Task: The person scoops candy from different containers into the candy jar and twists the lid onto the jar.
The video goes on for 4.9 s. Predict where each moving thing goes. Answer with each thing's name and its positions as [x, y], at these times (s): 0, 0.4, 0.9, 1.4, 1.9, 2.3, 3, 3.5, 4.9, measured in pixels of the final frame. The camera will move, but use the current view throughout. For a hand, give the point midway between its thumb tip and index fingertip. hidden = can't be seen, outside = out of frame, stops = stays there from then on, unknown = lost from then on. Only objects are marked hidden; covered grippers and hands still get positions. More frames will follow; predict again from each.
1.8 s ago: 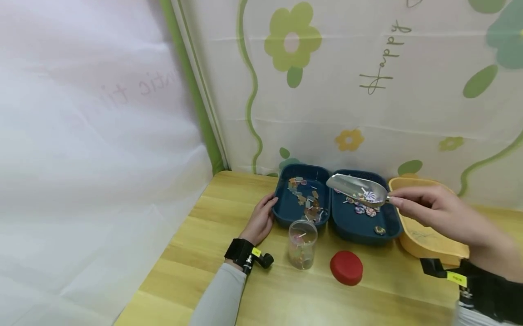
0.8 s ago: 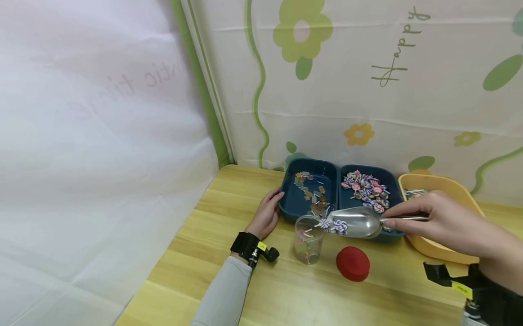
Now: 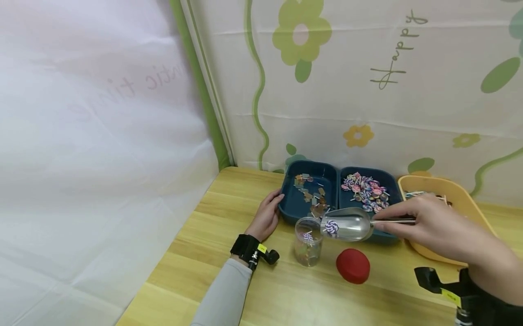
metal scoop: [350, 225] [355, 220] [405, 216] [369, 201] [360, 197] [359, 196] [359, 194] [373, 182] [369, 214]
scoopful of purple swirl lollipops: [329, 229] [306, 241] [306, 241] [306, 241] [306, 241] [306, 241] [306, 241] [306, 241] hidden
right hand: [377, 225] [388, 223] [430, 220] [381, 214] [374, 212] [378, 211] [378, 214] [395, 206] [408, 218]

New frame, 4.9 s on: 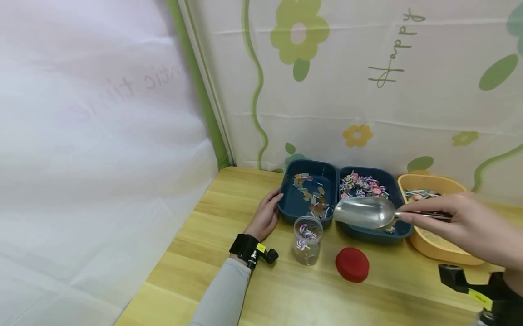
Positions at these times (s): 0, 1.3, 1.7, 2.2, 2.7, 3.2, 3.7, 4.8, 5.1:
metal scoop: [368, 213] [360, 198] [359, 196] [362, 202] [362, 204] [359, 194] [360, 194] [354, 197] [351, 215]
right hand: [407, 217] [376, 207] [373, 208] [379, 211] [383, 209] [376, 204] [379, 203] [395, 202] [383, 216]

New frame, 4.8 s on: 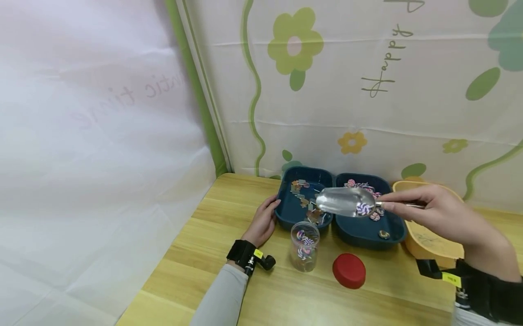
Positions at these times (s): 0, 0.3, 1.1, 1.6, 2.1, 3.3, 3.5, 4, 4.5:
metal scoop: [349, 202] [346, 219] [350, 214] [401, 208] hidden [355, 202] [356, 201] [354, 200] [357, 205]
right hand: [388, 207] [377, 220] [383, 216] [424, 210] unknown

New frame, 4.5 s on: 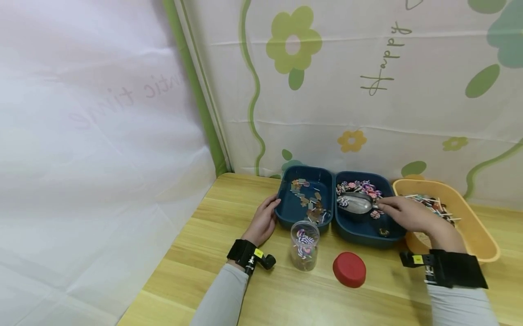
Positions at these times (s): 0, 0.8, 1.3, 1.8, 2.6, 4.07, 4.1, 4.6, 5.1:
metal scoop: [357, 204] [362, 185] [349, 213] [340, 227] [372, 209] hidden hidden [368, 200] [356, 203]
right hand: [380, 205] [395, 197] [389, 214] [368, 226] [410, 211] unknown

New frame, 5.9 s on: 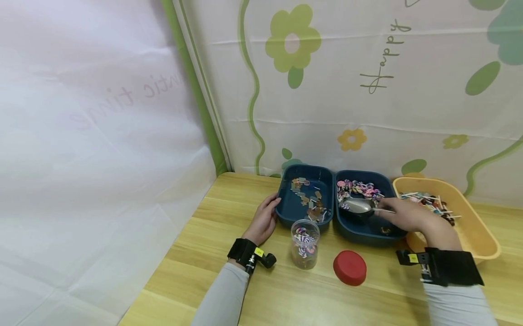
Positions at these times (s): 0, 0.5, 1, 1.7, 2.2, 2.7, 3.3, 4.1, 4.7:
metal scoop: [358, 206] [362, 195] [367, 184] [344, 225] [346, 228] [363, 218] [384, 219] [356, 202] [359, 199]
right hand: [379, 213] [386, 207] [399, 200] [372, 226] [371, 229] [394, 222] [402, 218] [374, 211] [385, 209]

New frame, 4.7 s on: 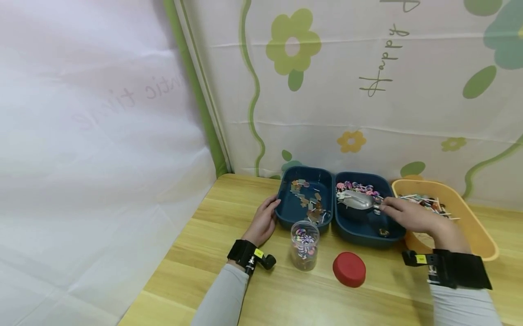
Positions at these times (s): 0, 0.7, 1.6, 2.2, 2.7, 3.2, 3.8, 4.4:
metal scoop: [358, 201] [393, 175] [345, 228] [384, 208] [385, 214] [355, 204] [354, 200] [353, 200]
green and yellow swirl lollipop: [344, 195] [396, 183] [334, 232] [306, 238] stops
right hand: [384, 210] [430, 196] [376, 229] [418, 217] [411, 218] [373, 215] [371, 214] [373, 209]

